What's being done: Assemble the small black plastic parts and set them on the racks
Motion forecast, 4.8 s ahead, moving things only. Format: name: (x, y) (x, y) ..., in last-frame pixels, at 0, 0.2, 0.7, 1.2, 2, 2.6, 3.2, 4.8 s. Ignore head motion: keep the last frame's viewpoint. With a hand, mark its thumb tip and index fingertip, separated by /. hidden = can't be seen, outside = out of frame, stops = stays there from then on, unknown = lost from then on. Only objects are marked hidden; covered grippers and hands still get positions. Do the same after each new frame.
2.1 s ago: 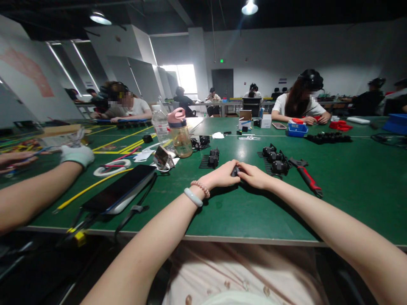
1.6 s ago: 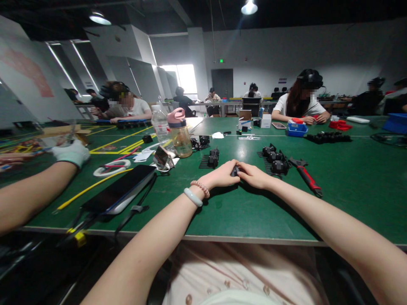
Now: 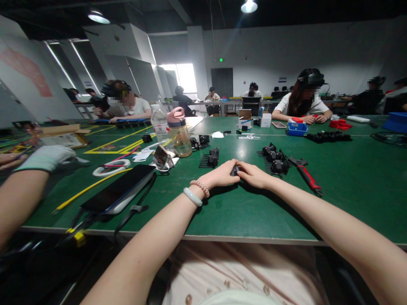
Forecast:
red-handled adjustable wrench: (304, 172) (304, 172) (304, 172) (304, 172) (304, 172) (304, 172) (304, 172) (293, 163)
right hand: (239, 174)/(233, 167) (239, 174)/(233, 167) (239, 174)/(233, 167) (239, 174)/(233, 168) (239, 172)/(233, 167) (239, 171)/(232, 166) (239, 169)/(233, 167) (288, 160)/(296, 162)

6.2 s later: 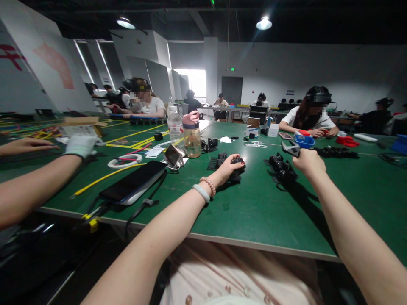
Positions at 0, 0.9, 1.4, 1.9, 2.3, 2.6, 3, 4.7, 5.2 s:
red-handled adjustable wrench: (295, 152) (262, 170) (261, 172) (259, 173) (257, 173) stops
left hand: (244, 164)/(243, 158) (235, 155)/(248, 161) (236, 156)/(247, 162) (235, 157)/(248, 162) (232, 156)/(244, 159) stops
right hand: (295, 159)/(300, 159) (268, 175)/(267, 171) (265, 177)/(264, 173) (263, 177)/(263, 174) (261, 179)/(262, 176) (260, 179)/(262, 177) (261, 178)/(262, 176) (262, 179)/(261, 176) (259, 181)/(260, 179)

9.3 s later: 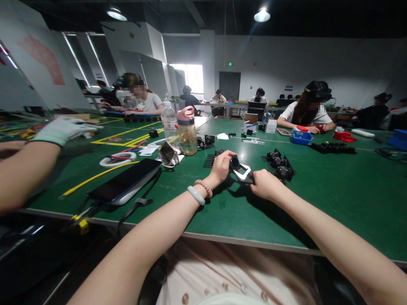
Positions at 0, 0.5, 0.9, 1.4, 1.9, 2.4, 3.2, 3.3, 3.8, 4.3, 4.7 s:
black plastic part with round ring nut: (233, 164) (241, 172) (238, 168) (237, 167) (241, 169) (242, 169) (246, 182) stops
red-handled adjustable wrench: (250, 177) (250, 187) (255, 183) (255, 179) (256, 176) (254, 181) (269, 211) stops
left hand: (230, 155)/(238, 158) (243, 172)/(249, 171) (243, 166)/(243, 165) (242, 164)/(240, 164) (247, 167)/(244, 167) (248, 169)/(244, 168) (248, 174)/(247, 175) (248, 173)/(247, 176) stops
right hand: (253, 184)/(253, 184) (256, 191)/(257, 190) (260, 187)/(263, 182) (258, 184)/(261, 181) (257, 184)/(260, 174) (256, 185)/(256, 177) (245, 190)/(245, 174) (244, 191)/(245, 175) (243, 194)/(244, 180) stops

